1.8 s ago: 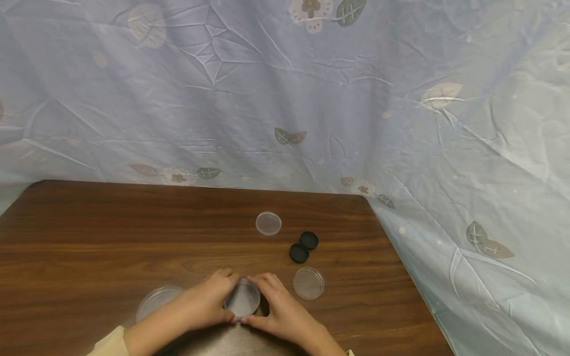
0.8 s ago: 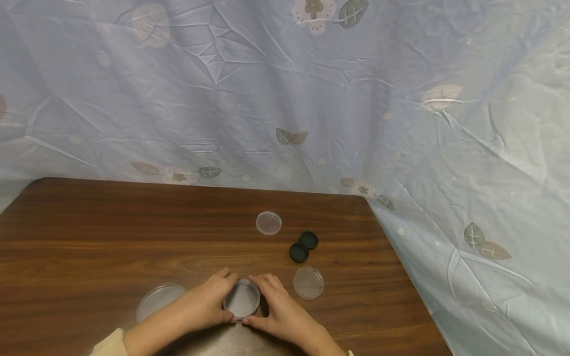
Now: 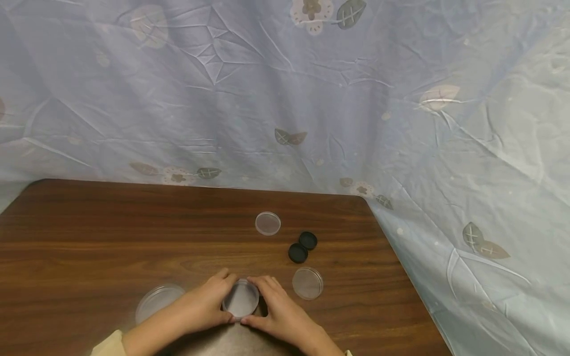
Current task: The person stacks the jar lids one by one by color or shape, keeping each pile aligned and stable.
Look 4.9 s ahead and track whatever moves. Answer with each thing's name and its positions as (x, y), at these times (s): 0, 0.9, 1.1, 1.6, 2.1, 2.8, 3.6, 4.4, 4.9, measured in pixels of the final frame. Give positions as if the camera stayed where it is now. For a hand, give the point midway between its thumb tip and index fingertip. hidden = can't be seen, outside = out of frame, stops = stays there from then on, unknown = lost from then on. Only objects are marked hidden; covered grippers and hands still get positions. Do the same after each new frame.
left hand: (239, 301) (239, 302) (239, 302) (237, 298) (235, 300) (236, 298) (238, 299) (255, 234) (258, 223)
right hand: (244, 298) (244, 298) (244, 299) (243, 297) (243, 297) (243, 298) (245, 298) (271, 248) (277, 232)

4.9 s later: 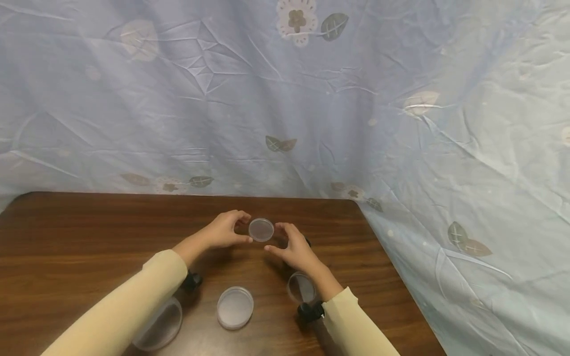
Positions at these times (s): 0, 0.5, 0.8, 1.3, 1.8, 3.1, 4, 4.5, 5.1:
pinkish clear round plastic lid: (261, 229) (261, 229) (261, 229) (260, 229) (261, 229) (260, 228) (252, 248) (245, 269) (239, 291)
left hand: (251, 228) (250, 227) (251, 228) (255, 228) (255, 228) (256, 229) (248, 247) (242, 268) (235, 290)
right hand: (270, 236) (270, 233) (268, 232) (266, 231) (265, 231) (264, 231) (257, 252) (250, 271) (244, 293)

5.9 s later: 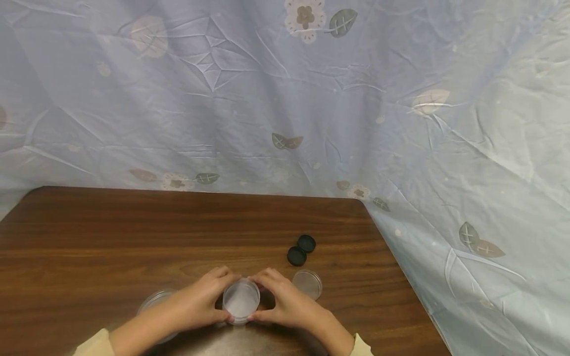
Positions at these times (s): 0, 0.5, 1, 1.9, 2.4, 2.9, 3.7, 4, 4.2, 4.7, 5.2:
pinkish clear round plastic lid: (241, 298) (240, 300) (240, 298) (242, 304) (244, 308) (259, 316) stops
left hand: (238, 298) (238, 302) (238, 301) (240, 302) (242, 304) (252, 285) (291, 272) (301, 279) (304, 283) (302, 286) (300, 286)
right hand: (247, 298) (246, 299) (246, 299) (247, 300) (248, 301) (263, 294) (295, 281) (303, 282) (306, 283) (311, 284) (312, 285)

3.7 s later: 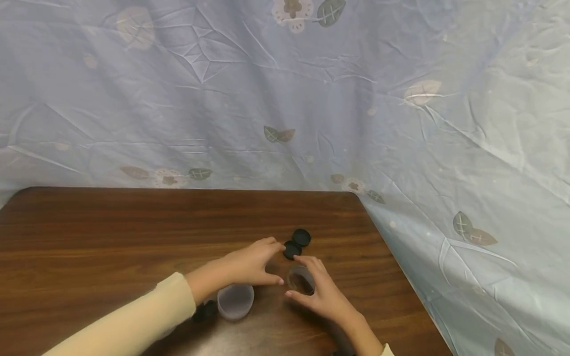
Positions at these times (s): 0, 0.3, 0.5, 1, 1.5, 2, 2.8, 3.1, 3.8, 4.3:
clear round plastic lid: (301, 280) (301, 280) (301, 280) (303, 278) (302, 279) (303, 279) (305, 279) (303, 276) (287, 271) (265, 276)
left hand: (283, 265) (294, 272) (298, 275) (296, 279) (294, 279) (295, 279) (297, 278) (295, 275) (282, 266) (264, 271)
right hand: (289, 274) (297, 275) (300, 276) (305, 277) (306, 278) (306, 279) (306, 280) (305, 277) (290, 271) (270, 276)

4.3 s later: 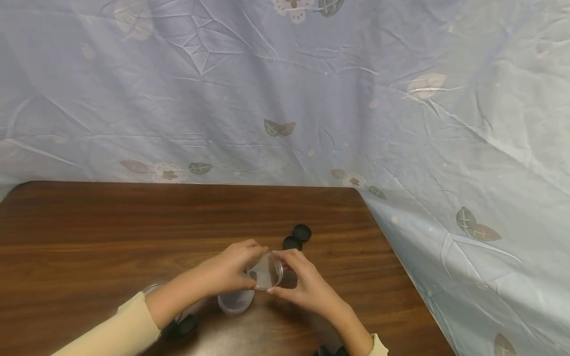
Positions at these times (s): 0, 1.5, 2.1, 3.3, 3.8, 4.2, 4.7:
clear round plastic lid: (265, 271) (236, 287) (235, 285) (234, 284) (232, 288) stops
left hand: (263, 266) (236, 285) (235, 284) (233, 281) (231, 287) (232, 281) (245, 237)
right hand: (270, 271) (241, 286) (240, 283) (239, 282) (238, 287) (246, 284) (274, 256)

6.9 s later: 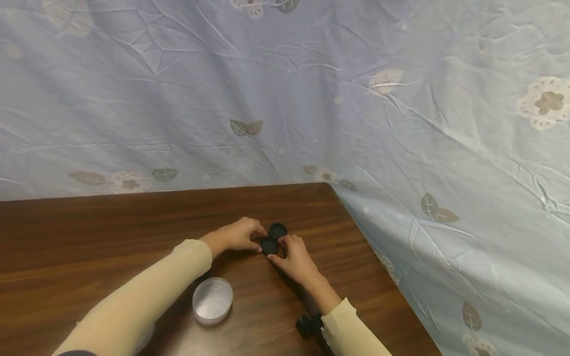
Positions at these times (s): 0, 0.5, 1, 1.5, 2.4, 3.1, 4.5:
small black jar lid: (269, 246) (269, 246) (267, 238) (265, 249) (270, 279) (273, 282) (274, 284)
left hand: (263, 243) (264, 242) (264, 237) (263, 249) (267, 282) stops
right hand: (273, 249) (272, 246) (270, 241) (269, 251) (275, 282) stops

